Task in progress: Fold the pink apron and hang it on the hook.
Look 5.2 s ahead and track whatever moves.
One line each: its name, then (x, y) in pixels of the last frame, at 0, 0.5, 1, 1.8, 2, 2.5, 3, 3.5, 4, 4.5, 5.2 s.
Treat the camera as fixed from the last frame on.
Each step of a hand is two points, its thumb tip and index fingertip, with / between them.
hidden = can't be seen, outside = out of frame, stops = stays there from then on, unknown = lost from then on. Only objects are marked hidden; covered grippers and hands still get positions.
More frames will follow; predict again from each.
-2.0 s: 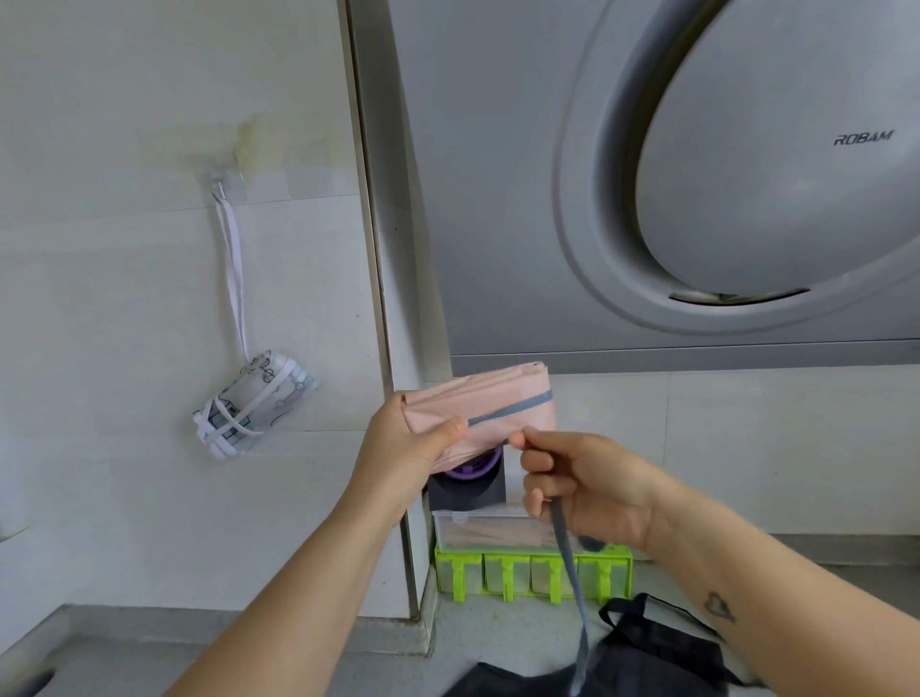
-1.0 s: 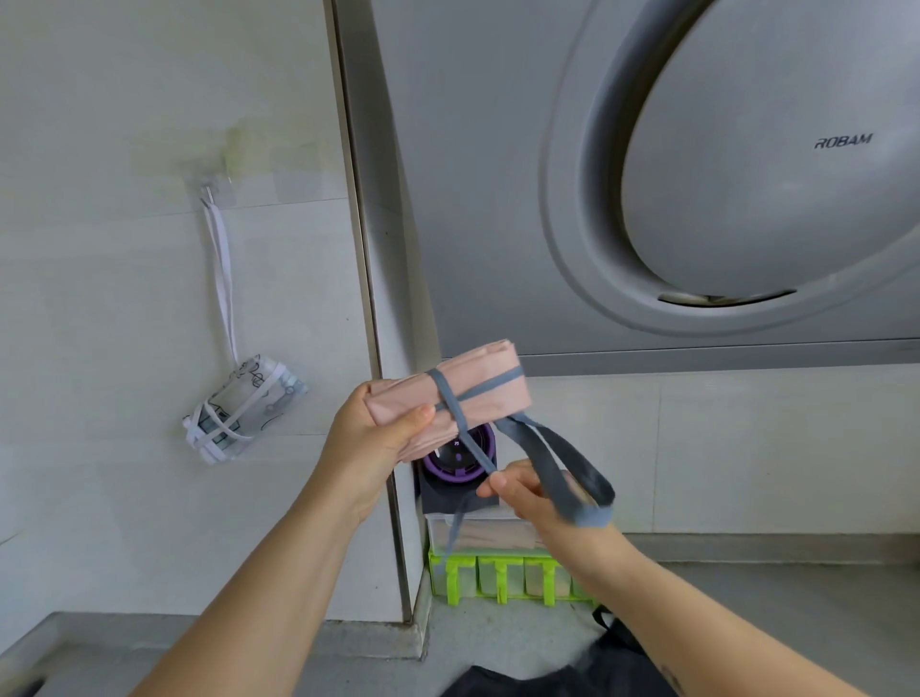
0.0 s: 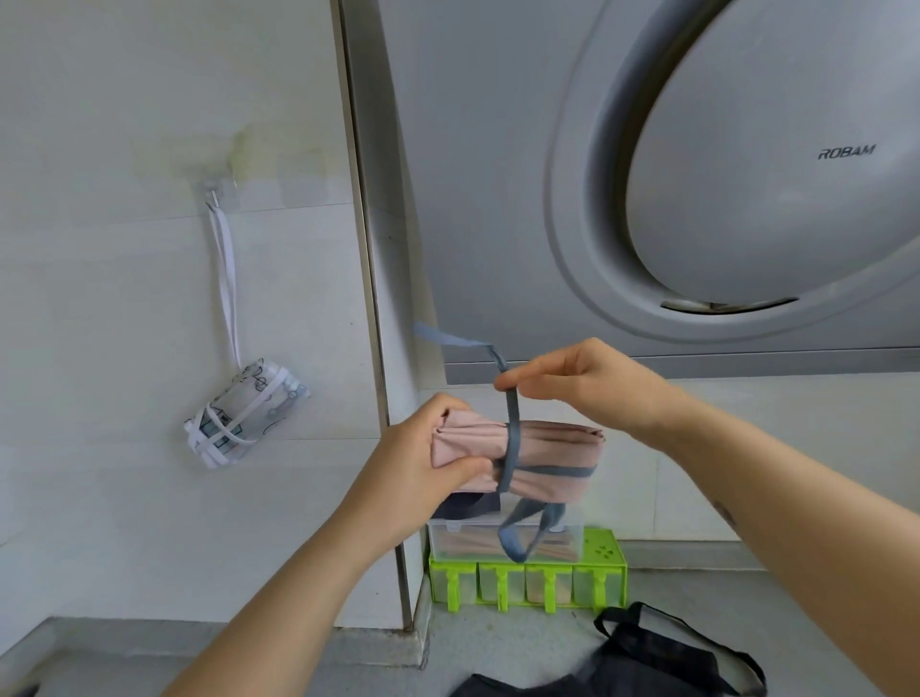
pink apron with grey straps: (517, 457) (541, 500) (554, 560) (475, 386) (469, 389) (497, 420) (495, 421) (485, 416) (479, 425) (475, 424) (471, 392)
left hand: (490, 457)/(478, 424) (501, 497)/(509, 501) (512, 560)/(510, 573) (482, 383)/(513, 386) (476, 385)/(504, 385) (500, 389)/(513, 396) (499, 408)/(489, 386) (489, 406)/(487, 377) (496, 404)/(494, 382) (480, 404)/(479, 393) (483, 377)/(465, 358)
right hand: (516, 385)/(491, 386) (511, 458)/(497, 446) (513, 504)/(498, 484) (485, 392)/(496, 399) (479, 404)/(484, 405) (504, 387)/(516, 389) (508, 380)/(519, 380) (509, 391)/(490, 368) (501, 391)/(488, 386) (493, 385)/(482, 391) (501, 383)/(487, 376)

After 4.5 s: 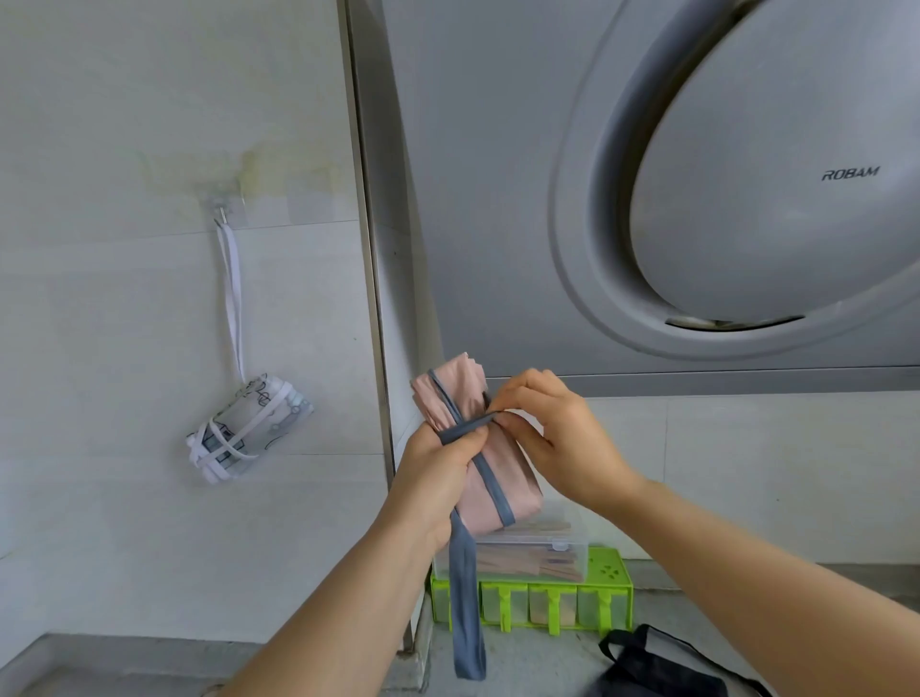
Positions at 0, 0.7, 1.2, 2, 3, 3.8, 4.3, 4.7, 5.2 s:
pink apron with grey straps: (479, 443) (475, 410) (476, 366) (497, 434) (471, 422) (469, 434) (453, 451) (453, 458) (360, 479)
left hand: (484, 422)/(483, 411) (487, 395)/(469, 375) (484, 376)/(472, 365) (511, 410)/(504, 392) (472, 389)/(472, 381) (466, 392)/(478, 390) (408, 450)/(411, 461) (353, 458)/(363, 449) (314, 316)/(324, 330)
right hand: (497, 404)/(486, 410) (506, 402)/(491, 394) (500, 385)/(487, 382) (522, 414)/(504, 377) (517, 405)/(517, 393) (471, 430)/(466, 422) (455, 443)/(444, 435) (464, 457)/(449, 440) (373, 499)/(371, 476)

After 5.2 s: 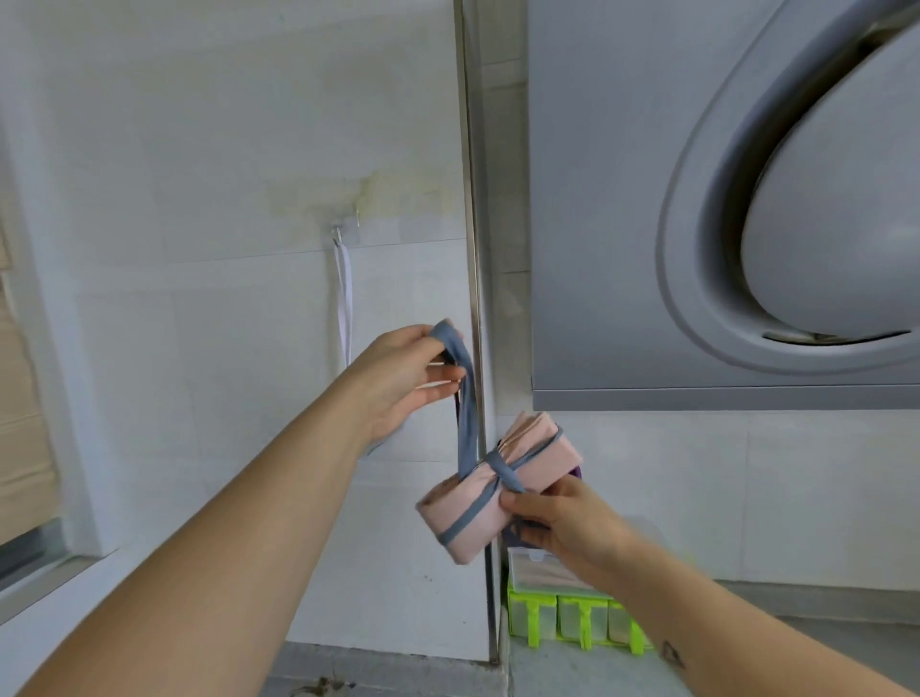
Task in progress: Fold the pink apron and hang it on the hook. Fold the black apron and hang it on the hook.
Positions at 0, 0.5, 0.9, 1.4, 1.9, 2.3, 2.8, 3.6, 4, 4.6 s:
pink apron with grey straps: (496, 481) (410, 428) (347, 403) (352, 335) (360, 363) (341, 380) (340, 376) (337, 379) (345, 380) (345, 380)
left hand: (456, 327)/(466, 340) (366, 284)/(370, 282) (329, 261)/(339, 253) (313, 205)/(328, 196) (315, 253)/(326, 246) (293, 352)/(301, 355) (325, 430)/(282, 409) (317, 420)/(292, 387) (319, 445)/(317, 411) outside
right hand: (501, 502)/(494, 480) (415, 429)/(424, 403) (378, 394)/(386, 373) (357, 324)/(324, 245) (372, 353)/(344, 301) (369, 361)/(341, 348) (357, 367)/(338, 355) (361, 373)/(334, 346) (404, 436)/(388, 408) outside

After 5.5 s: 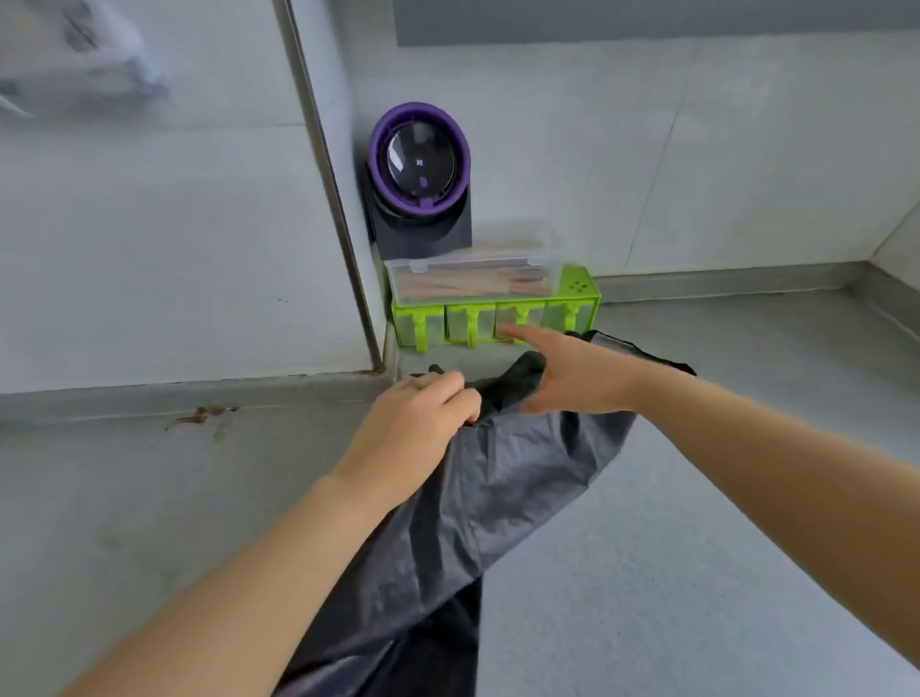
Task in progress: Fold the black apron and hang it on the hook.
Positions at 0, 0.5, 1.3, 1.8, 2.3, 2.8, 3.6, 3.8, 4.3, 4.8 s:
black COOKING apron: (460, 517) (279, 588) (573, 678) outside (611, 668) (557, 670) (528, 634) (537, 620) (530, 602) (528, 594)
left hand: (429, 423)/(457, 420) (379, 372)/(350, 351) (640, 623)/(666, 633) (545, 629)/(519, 557) (476, 535)/(429, 476) (352, 548)/(368, 530) (455, 549)/(451, 488) (462, 541)/(440, 472) (422, 515)/(422, 494) (392, 505)/(389, 512)
right hand: (518, 405)/(492, 325) (517, 315)/(516, 309) (634, 599)/(609, 568) (780, 571)/(749, 535) (625, 567)/(604, 519) (579, 512)/(584, 456) (698, 468)/(712, 451) (577, 483)/(566, 459) (614, 498)/(616, 454) (613, 486)/(610, 489)

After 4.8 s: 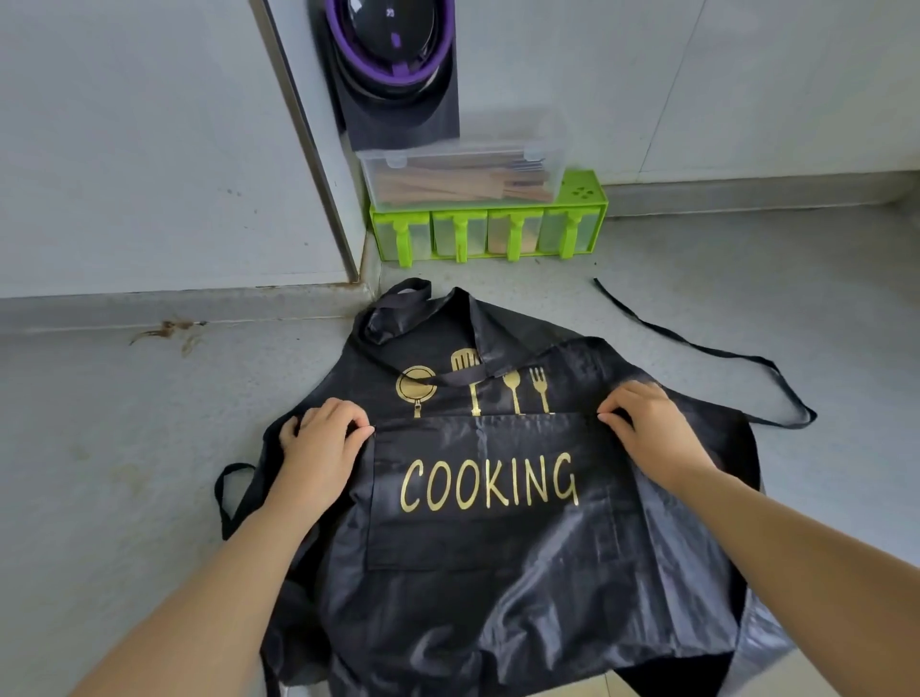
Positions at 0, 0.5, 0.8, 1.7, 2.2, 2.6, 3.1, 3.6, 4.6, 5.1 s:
black COOKING apron: (496, 510) (603, 387) (607, 255) outside outside (817, 187) (732, 201) (249, 48) (429, 154) (537, 82)
left hand: (367, 422)/(363, 429) (284, 26)/(195, 70) outside outside/(210, 10) outside outside outside unknown
right hand: (603, 408)/(599, 412) (889, 42)/(872, 56) outside unknown

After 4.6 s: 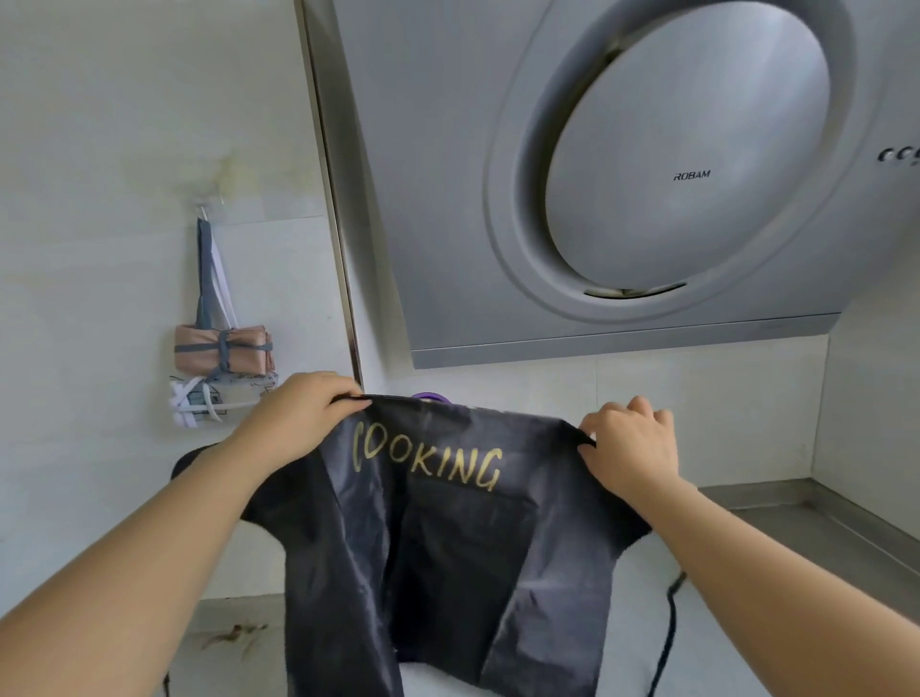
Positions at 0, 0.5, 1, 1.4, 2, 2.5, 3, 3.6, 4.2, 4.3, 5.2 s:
black COOKING apron: (438, 525) (469, 510) (525, 484) (601, 511) (576, 586) (563, 565) (530, 562) outside outside outside outside
left hand: (364, 395)/(364, 409) (384, 380)/(376, 404) (402, 344)/(400, 350) (400, 405)/(387, 414) (364, 457)/(350, 437) (293, 384)/(311, 403) (323, 423)/(329, 425) outside outside outside outside
right hand: (585, 433)/(582, 433) (624, 377)/(610, 356) (645, 362)/(636, 347) (740, 307)/(724, 312) (815, 393)/(782, 385) (832, 378)/(811, 375) (713, 409)/(692, 408) outside outside outside (619, 656)/(638, 682)

